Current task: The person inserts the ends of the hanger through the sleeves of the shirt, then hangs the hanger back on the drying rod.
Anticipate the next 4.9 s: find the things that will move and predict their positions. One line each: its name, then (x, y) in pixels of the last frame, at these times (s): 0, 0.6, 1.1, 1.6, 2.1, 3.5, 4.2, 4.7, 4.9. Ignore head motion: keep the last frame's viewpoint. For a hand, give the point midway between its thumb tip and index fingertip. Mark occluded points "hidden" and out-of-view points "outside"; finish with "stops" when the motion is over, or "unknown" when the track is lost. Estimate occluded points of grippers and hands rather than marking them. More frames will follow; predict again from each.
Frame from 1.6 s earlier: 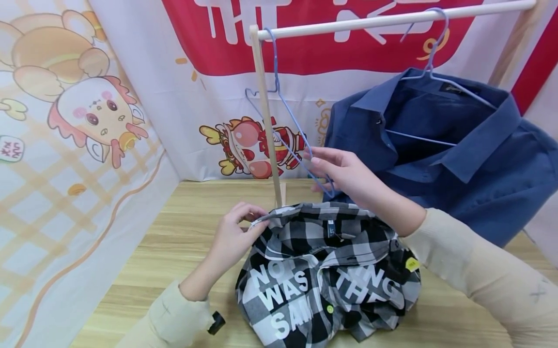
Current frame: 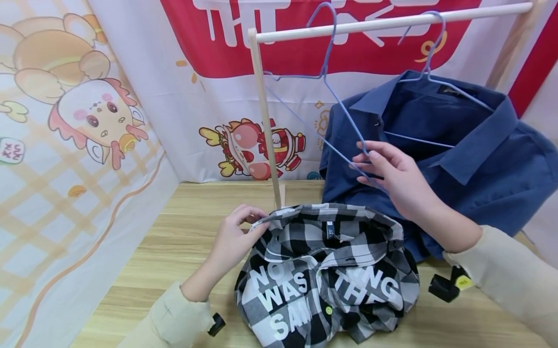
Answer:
light blue wire hanger: (323, 77) (363, 74) (387, 97) (398, 119) (402, 164) (359, 211) (311, 221) (296, 218) (299, 218)
black and white plaid shirt with lettering: (327, 273) (326, 273) (327, 273) (327, 272) (327, 271) (328, 272) (323, 271) (314, 271) (314, 270)
left hand: (265, 220) (263, 218) (262, 217) (260, 212) (258, 209) (258, 205) (264, 202) (279, 212) (280, 221)
right hand: (356, 147) (396, 149) (431, 168) (453, 188) (465, 220) (444, 242) (399, 253) (378, 252) (376, 250)

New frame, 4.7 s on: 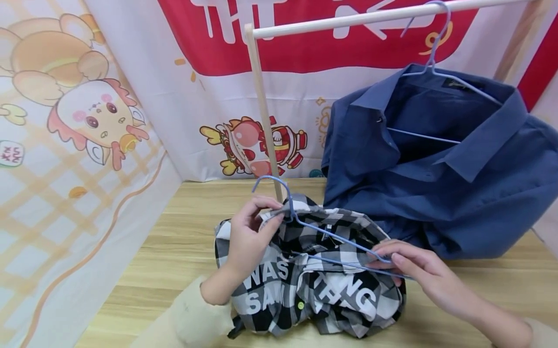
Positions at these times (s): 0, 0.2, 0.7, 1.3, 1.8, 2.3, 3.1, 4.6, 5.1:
light blue wire hanger: (295, 218) (298, 218) (297, 213) (282, 225) (277, 221) (273, 215) (268, 216) (285, 216) (279, 215)
left hand: (276, 212) (278, 222) (265, 217) (276, 223) (272, 216) (267, 208) (265, 211) (285, 213) (278, 210)
right hand: (378, 253) (377, 251) (374, 244) (365, 243) (374, 215) (368, 231) (391, 225) (336, 279) (323, 275)

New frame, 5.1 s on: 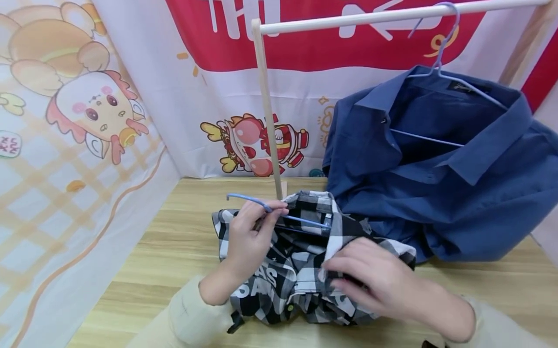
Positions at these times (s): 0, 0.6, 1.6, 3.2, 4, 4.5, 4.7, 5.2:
light blue wire hanger: (281, 215) (279, 215) (311, 187) (379, 127) (441, 88) (420, 87) (413, 82) (385, 73)
black and white plaid shirt with lettering: (312, 263) (313, 262) (322, 253) (360, 220) (388, 189) (386, 190) (384, 188) (372, 182)
left hand: (279, 209) (278, 210) (240, 194) unknown
right hand: (324, 276) (352, 238) (388, 214) (451, 175) (507, 148) (498, 137) (492, 130) (462, 115)

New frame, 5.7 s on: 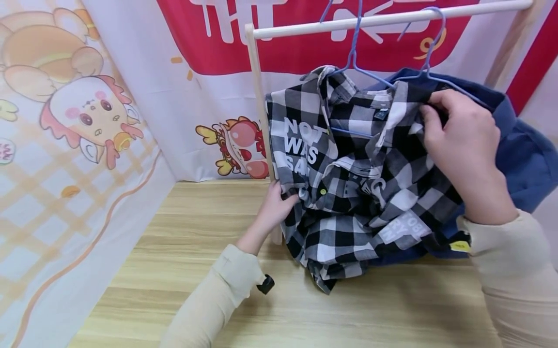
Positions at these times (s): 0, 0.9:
light blue wire hanger: (351, 66) (349, 83)
right hand: (420, 101) (408, 116)

